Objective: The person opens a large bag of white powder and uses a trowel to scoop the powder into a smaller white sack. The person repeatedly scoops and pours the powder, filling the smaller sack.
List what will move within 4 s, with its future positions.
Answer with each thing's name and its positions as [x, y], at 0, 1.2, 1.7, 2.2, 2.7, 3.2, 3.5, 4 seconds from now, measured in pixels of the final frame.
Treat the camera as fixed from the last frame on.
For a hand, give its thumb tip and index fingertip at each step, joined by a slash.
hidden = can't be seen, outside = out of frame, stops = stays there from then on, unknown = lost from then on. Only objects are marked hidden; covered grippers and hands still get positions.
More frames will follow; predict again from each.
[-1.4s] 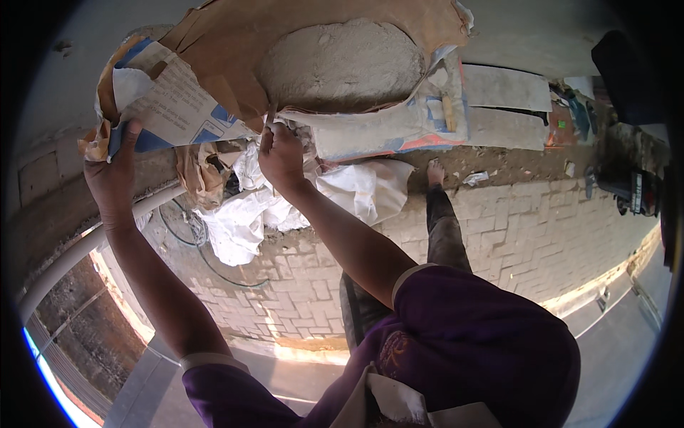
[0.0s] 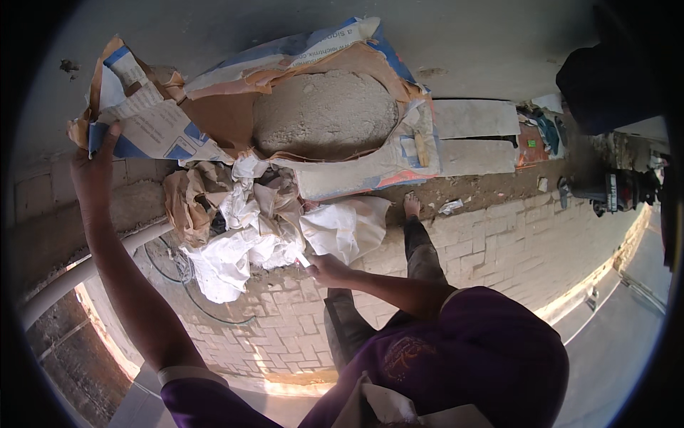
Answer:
large paper bag of powder: [324, 112] [353, 114] [354, 110] [350, 107] [347, 101] [347, 100] [351, 100] [358, 100]
blue and brown paper bag top: [155, 112] [331, 37] [330, 31] [328, 28] [325, 25] [313, 16] [325, 15] [332, 1]
thin metal blade: [303, 261] [394, 96] [396, 91] [399, 92] hidden hidden hidden hidden
left hand: [116, 128]/[106, 127] [394, 72]/[391, 70] [397, 75]/[393, 72] [399, 74]/[395, 66] [404, 67]/[397, 61] [382, 57]/[389, 46] [387, 41]/[389, 32] [407, 48]/[392, 29]
right hand: [309, 270]/[313, 267] [392, 115]/[383, 118] [395, 99]/[388, 106] [388, 95]/[383, 101] [371, 90]/[365, 95] [377, 93]/[371, 100] [372, 90]/[364, 97] [363, 78]/[357, 84]

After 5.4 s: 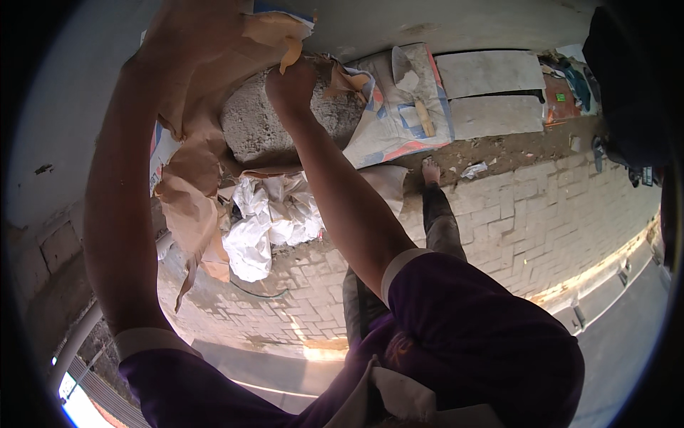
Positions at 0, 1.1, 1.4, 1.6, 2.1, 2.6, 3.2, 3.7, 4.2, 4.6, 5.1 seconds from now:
large paper bag of powder: [278, 118] [281, 126] [277, 128] [282, 123] [290, 119] [283, 123] [296, 110] [287, 116] [295, 113] stops
blue and brown paper bag top: [230, 59] [182, 101] [174, 113] [178, 106] [172, 107] [169, 112] [226, 74] [190, 73] [152, 84] [119, 112] [121, 151]
thin metal blade: hidden [277, 71] [274, 66] [273, 62] [263, 79] [286, 70] [463, 75] [270, 85] [234, 63] hidden hidden
left hand: [234, 23]/[234, 14] [162, 38]/[169, 19] [150, 53]/[158, 32] [142, 47]/[147, 30] [126, 59]/[116, 45] [121, 159]/[98, 126] [281, 62]/[282, 42] [235, 72]/[232, 60] [218, 66]/[215, 54] [198, 74]/[194, 63] [190, 99]/[184, 99]
right hand: [280, 68]/[279, 71] [268, 86]/[271, 91] [259, 75]/[264, 74] [264, 80]/[267, 77] [254, 95]/[257, 89] [279, 88]/[283, 95] [452, 85]/[446, 97] [269, 102]/[272, 109] [233, 86]/[235, 80] [230, 102]/[234, 99] [216, 111]/[222, 105]

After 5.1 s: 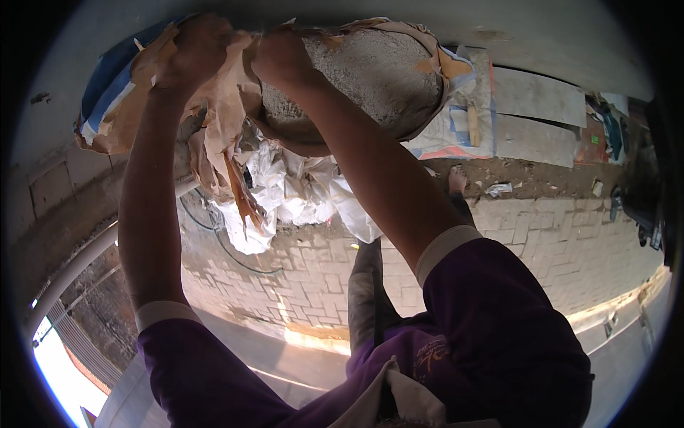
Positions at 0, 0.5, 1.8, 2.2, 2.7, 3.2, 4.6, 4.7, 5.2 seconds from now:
large paper bag of powder: [347, 86] [356, 85] [368, 78] [368, 78] [372, 82] [374, 78] [361, 96] [355, 90] [355, 90]
blue and brown paper bag top: [134, 86] [177, 102] [195, 111] [187, 127] [193, 131] [186, 140] [146, 201] [137, 207] [131, 202]
thin metal blade: hidden hidden hidden [247, 37] [243, 41] hidden [238, 131] [221, 137] [437, 251]
left hand: [229, 39]/[222, 39] [182, 75]/[180, 76] [224, 46]/[220, 45] [237, 56]/[236, 53] [227, 60]/[218, 60] [212, 71]/[205, 70] [131, 167]/[129, 169] [109, 188]/[108, 190] [209, 168]/[199, 158]
right hand: [257, 60]/[265, 56] [283, 82]/[287, 83] [250, 58]/[258, 56] [247, 52]/[259, 58] [252, 53]/[261, 60] [246, 74]/[258, 79] [254, 131]/[257, 131] [239, 144]/[250, 141] [443, 261]/[454, 266]

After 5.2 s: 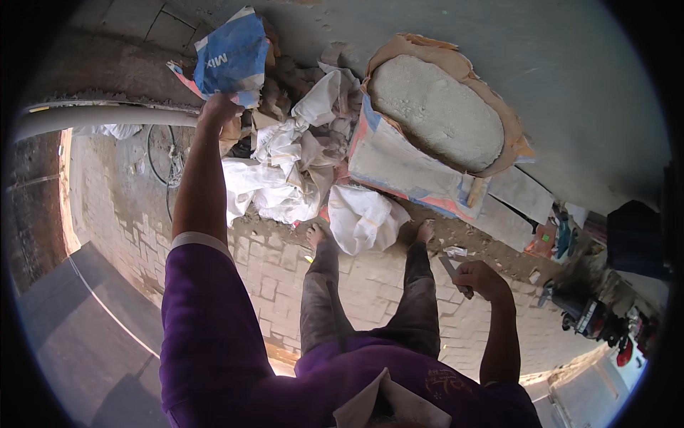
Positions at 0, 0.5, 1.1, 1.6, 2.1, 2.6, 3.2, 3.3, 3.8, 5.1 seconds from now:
blue and brown paper bag top: [230, 59] [286, 366] stops
thin metal blade: [450, 269] [492, 242] [510, 282] [450, 398] outside outside hidden hidden hidden hidden
white plastic blade case: hidden hidden [375, 342] [402, 423] [395, 426] [417, 426] [399, 417] [399, 406] [403, 402] [388, 413]
small white case cap: hidden hidden hidden hidden hidden hidden hidden hidden [350, 381] [361, 409]
left hand: [240, 109]/[233, 94] [284, 282]/[275, 279] [355, 320]/[375, 321] outside/[413, 404] outside/[397, 421] [420, 427]/[420, 422] outside/[398, 408] [385, 427]/[397, 399] [346, 384]/[350, 373] [358, 416]/[353, 402]
right hand: [454, 277]/[461, 283] [491, 258]/[490, 262] [512, 296]/[508, 293] [464, 405]/[461, 399] outside outside/[458, 426] [400, 425]/[401, 399] [396, 414]/[397, 391] [403, 407]/[395, 393] [384, 417]/[377, 408]

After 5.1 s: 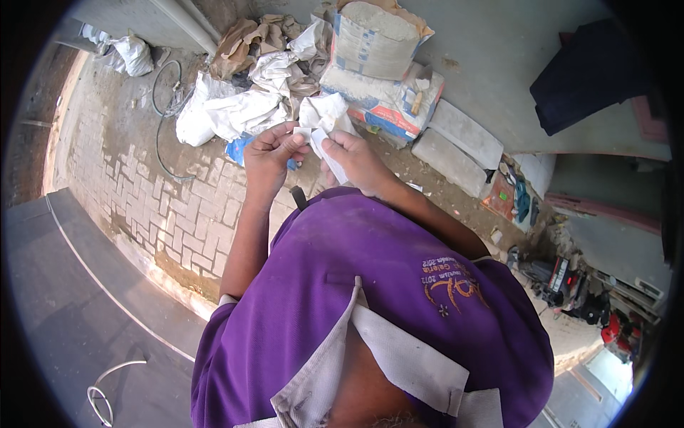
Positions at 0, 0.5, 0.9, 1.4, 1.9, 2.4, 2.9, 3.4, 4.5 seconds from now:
white plastic blade case: [330, 156] [327, 151] [326, 150] [298, 124] [269, 258] hidden hidden hidden hidden
left hand: [299, 136]/[296, 125] [296, 131]/[293, 121] [304, 128]/[305, 123] [294, 124]/[277, 95] [268, 256]/[259, 252] [293, 252]/[290, 249] [282, 253]/[283, 245] [281, 249]/[280, 238] [310, 217]/[309, 211]
right hand: [324, 143]/[318, 150] [318, 142]/[317, 154] [315, 136]/[313, 142] [309, 96]/[303, 103] [419, 207]/[430, 212] [401, 180]/[405, 182] [407, 218]/[415, 222] [403, 207]/[408, 215] [412, 162]/[418, 166]

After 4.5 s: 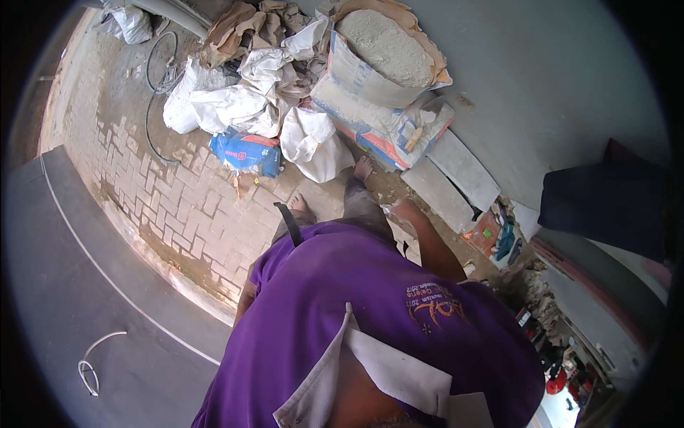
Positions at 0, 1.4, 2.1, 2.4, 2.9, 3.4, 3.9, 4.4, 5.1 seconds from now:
small white woven sack: [314, 142] [320, 161] [313, 141] [312, 134] [314, 143] [314, 139] stops
wooden-handled metal trowel: [421, 125] [421, 125] [421, 125] [421, 125] [421, 125] [442, 135] [464, 147] [407, 47] [395, 46]
left hand: [267, 270]/[268, 259] [301, 163]/[302, 165] [284, 139]/[289, 148] [288, 128]/[292, 137] [287, 125]/[288, 134] [286, 132]/[278, 137] [292, 132]/[269, 133] [347, 72]/[342, 80] [347, 71]/[342, 70]
right hand: [390, 207]/[396, 210] [348, 165]/[352, 161] [349, 137]/[352, 137] [338, 129]/[339, 121] [319, 151]/[325, 141] [413, 140]/[423, 145] [449, 172]/[451, 177] [433, 70]/[438, 70] [403, 66]/[418, 74]

